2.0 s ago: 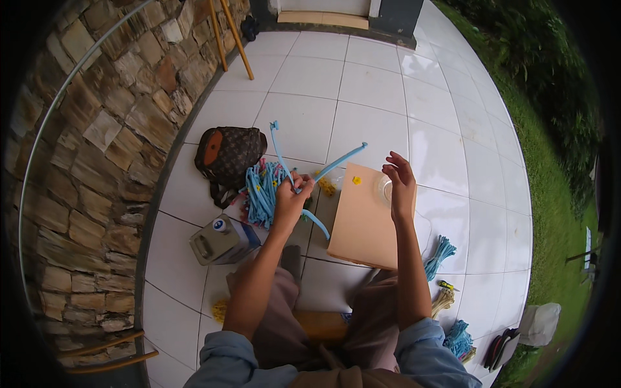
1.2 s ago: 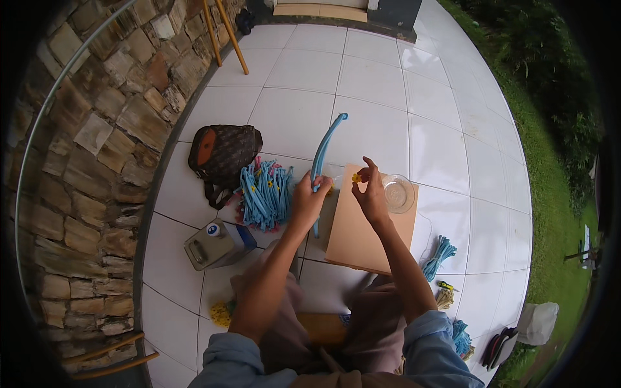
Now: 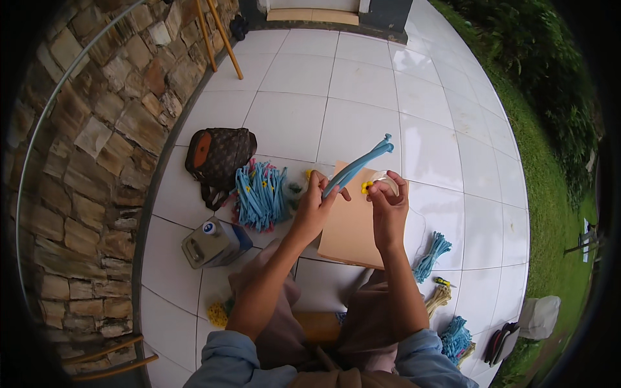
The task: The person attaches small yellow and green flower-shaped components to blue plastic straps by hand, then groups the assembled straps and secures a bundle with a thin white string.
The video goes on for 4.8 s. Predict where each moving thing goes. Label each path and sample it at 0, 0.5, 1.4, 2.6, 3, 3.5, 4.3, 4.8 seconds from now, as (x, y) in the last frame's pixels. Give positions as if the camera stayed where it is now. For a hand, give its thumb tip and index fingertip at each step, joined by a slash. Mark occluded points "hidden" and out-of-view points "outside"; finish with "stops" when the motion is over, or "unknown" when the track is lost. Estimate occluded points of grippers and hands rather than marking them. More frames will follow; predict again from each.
light blue plastic strap: (332, 186) (326, 186) (327, 200) (330, 202) (342, 199) (357, 194) (273, 246) (271, 216)
small yellow flower piece: (367, 187) (369, 182) (355, 189) (359, 186) (374, 185) (367, 186) (281, 245) hidden
left hand: (335, 187)/(325, 188) (338, 186)/(326, 188) (347, 192)/(326, 204) (351, 195)/(328, 207) (358, 203)/(342, 198) (356, 203)/(349, 195) (256, 169)/(230, 136) (270, 213)/(267, 208)
right hand: (373, 187)/(387, 172) (374, 185)/(390, 172) (363, 193)/(382, 186) (365, 189)/(385, 180) (366, 183)/(397, 163) (380, 176)/(397, 166) (273, 254)/(282, 214) (268, 224)/(273, 213)

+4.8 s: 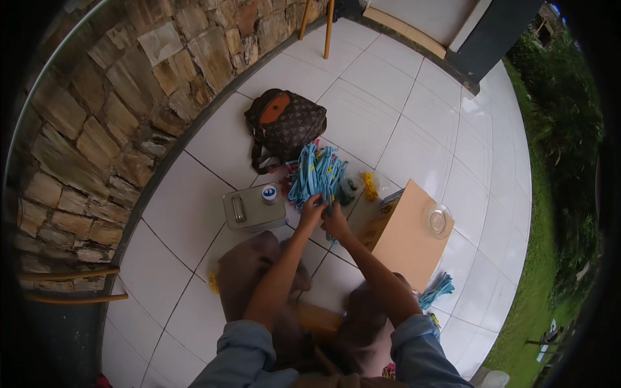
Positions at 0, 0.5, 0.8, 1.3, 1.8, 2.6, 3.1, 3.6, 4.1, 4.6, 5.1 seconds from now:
light blue plastic strap: (329, 204) (322, 180) hidden hidden hidden hidden hidden hidden hidden hidden hidden
bundle of light blue straps: (437, 290) (437, 290) (437, 290) (437, 290) (437, 290) (482, 302) (492, 272) (487, 272) (502, 285) (498, 287) (491, 296)
thin white string: hidden hidden hidden (441, 295) (441, 295) (480, 300) (486, 272) (489, 282) (489, 295) (493, 293) (492, 300)
left hand: (330, 201)/(325, 194) (324, 179)/(323, 169) (364, 183)/(366, 176) (432, 263)/(434, 262) (430, 294)/(430, 293) (480, 294)/(473, 291) (489, 270)/(487, 267) (487, 270)/(485, 265) (505, 283)/(499, 279) (500, 294)/(497, 279) (494, 295)/(491, 287)
right hand: (324, 211)/(332, 201) (326, 198)/(326, 180) (366, 214)/(372, 205) (434, 268)/(438, 270) (424, 306)/(424, 307) (477, 302)/(470, 304) (488, 283)/(493, 275) (503, 296)/(495, 293) (504, 306)/(507, 306) (493, 297)/(487, 297) (501, 307)/(494, 311)

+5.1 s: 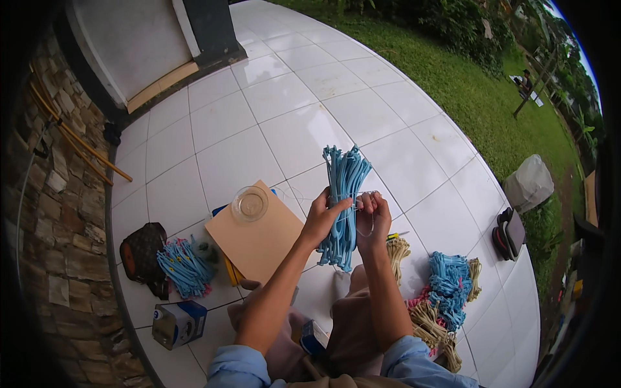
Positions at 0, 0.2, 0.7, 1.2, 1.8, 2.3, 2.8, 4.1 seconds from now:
bundle of light blue straps: (343, 206) (318, 193) (328, 198) (326, 201) (347, 208) (336, 214) (322, 202) (339, 210)
thin white string: (357, 202) (353, 187) (340, 198) (343, 204) (358, 214) (349, 211) (364, 186) (362, 202)
left hand: (347, 199)/(343, 193) (321, 184)/(329, 188) (331, 199)/(331, 185) (333, 203)/(329, 190) (352, 216)/(349, 190) (344, 207)/(342, 200) (323, 190)/(343, 186) (350, 211)/(343, 198)
right hand: (379, 192)/(375, 205) (389, 191)/(390, 207) (342, 202)/(346, 193) (343, 206)/(346, 201) (362, 199)/(368, 197) (355, 204)/(355, 203) (393, 194)/(390, 190) (366, 200)/(370, 197)

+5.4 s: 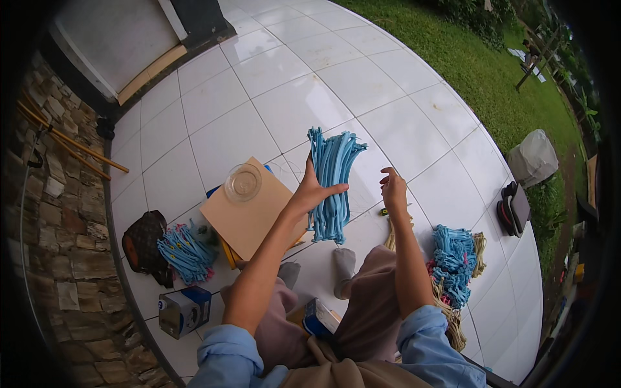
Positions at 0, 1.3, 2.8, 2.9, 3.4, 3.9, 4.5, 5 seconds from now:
bundle of light blue straps: (332, 184) (345, 192) (338, 201) stops
left hand: (349, 188)/(318, 150) (348, 210)/(339, 184) (254, 228)/(226, 219) (255, 226)/(225, 209) (249, 235)/(225, 200) (349, 224)/(349, 212) (337, 222)/(335, 220) (349, 197)/(353, 194)
right hand: (388, 183)/(384, 171) (343, 194)/(348, 187) (289, 207)/(295, 178) (295, 211)/(300, 179) (296, 207)/(298, 175) (363, 231)/(362, 229) (338, 220)/(343, 218) (355, 184)/(361, 183)

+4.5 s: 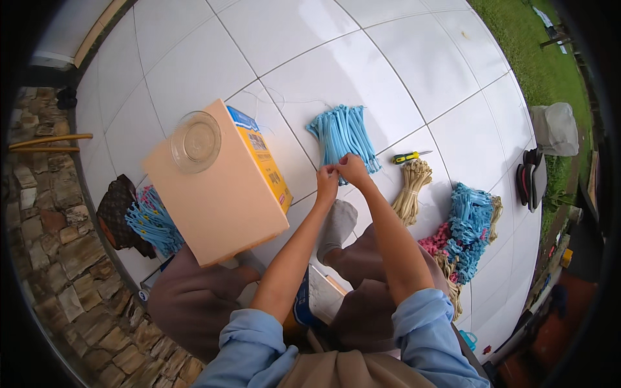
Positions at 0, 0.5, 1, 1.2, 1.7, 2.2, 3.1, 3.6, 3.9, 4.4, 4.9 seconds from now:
light blue plastic strap: hidden (368, 134) (411, 116) (395, 137) (283, 167) (272, 217) (264, 206) (226, 193) (217, 135) (177, 147) (106, 189)
light blue plastic strap: hidden (368, 134) (412, 106) (396, 128) (325, 104) (349, 126) (345, 121) hidden hidden hidden hidden
left hand: (335, 167)/(333, 164) (358, 162)/(363, 153) (296, 217)/(285, 174) (306, 191)/(234, 120) (299, 170)/(285, 155) (279, 162)/(301, 173) (253, 183)/(265, 163) (229, 207)/(229, 204) (219, 232)/(219, 210) (214, 193)/(199, 176) (100, 198)/(113, 200)
right hand: (336, 164)/(342, 161) (368, 140)/(377, 137) (481, 156)/(456, 128) (516, 157)/(482, 151) (342, 113)/(335, 95) (377, 104)/(342, 89) (359, 144)/(364, 137) (237, 131)/(227, 125) (228, 148)/(257, 70) (169, 163)/(178, 146) (120, 200)/(121, 207)

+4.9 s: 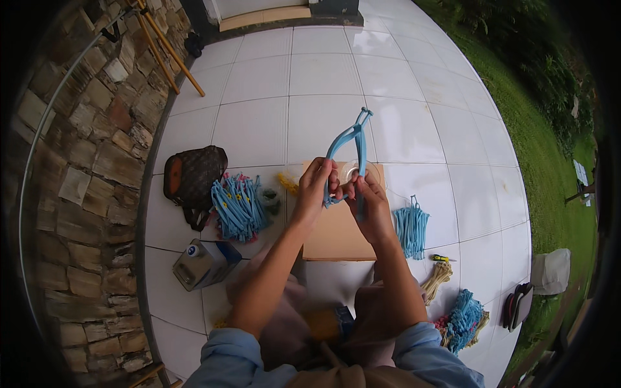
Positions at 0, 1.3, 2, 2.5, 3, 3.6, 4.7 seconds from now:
light blue plastic strap: (346, 160) (351, 175) (334, 208) (334, 183) (325, 184) (440, 191) (380, 203)
left hand: (327, 158)/(334, 168) (346, 177)/(341, 170) (328, 209)/(333, 173) (304, 189)/(293, 179) (322, 177)/(320, 174) (312, 194)/(296, 169) (349, 211)/(365, 204)
right hand: (363, 175)/(352, 178) (359, 183)/(362, 179) (333, 213)/(337, 200) (372, 189)/(380, 173) (378, 185)/(387, 157) (429, 191)/(433, 187) (390, 212)/(388, 203)

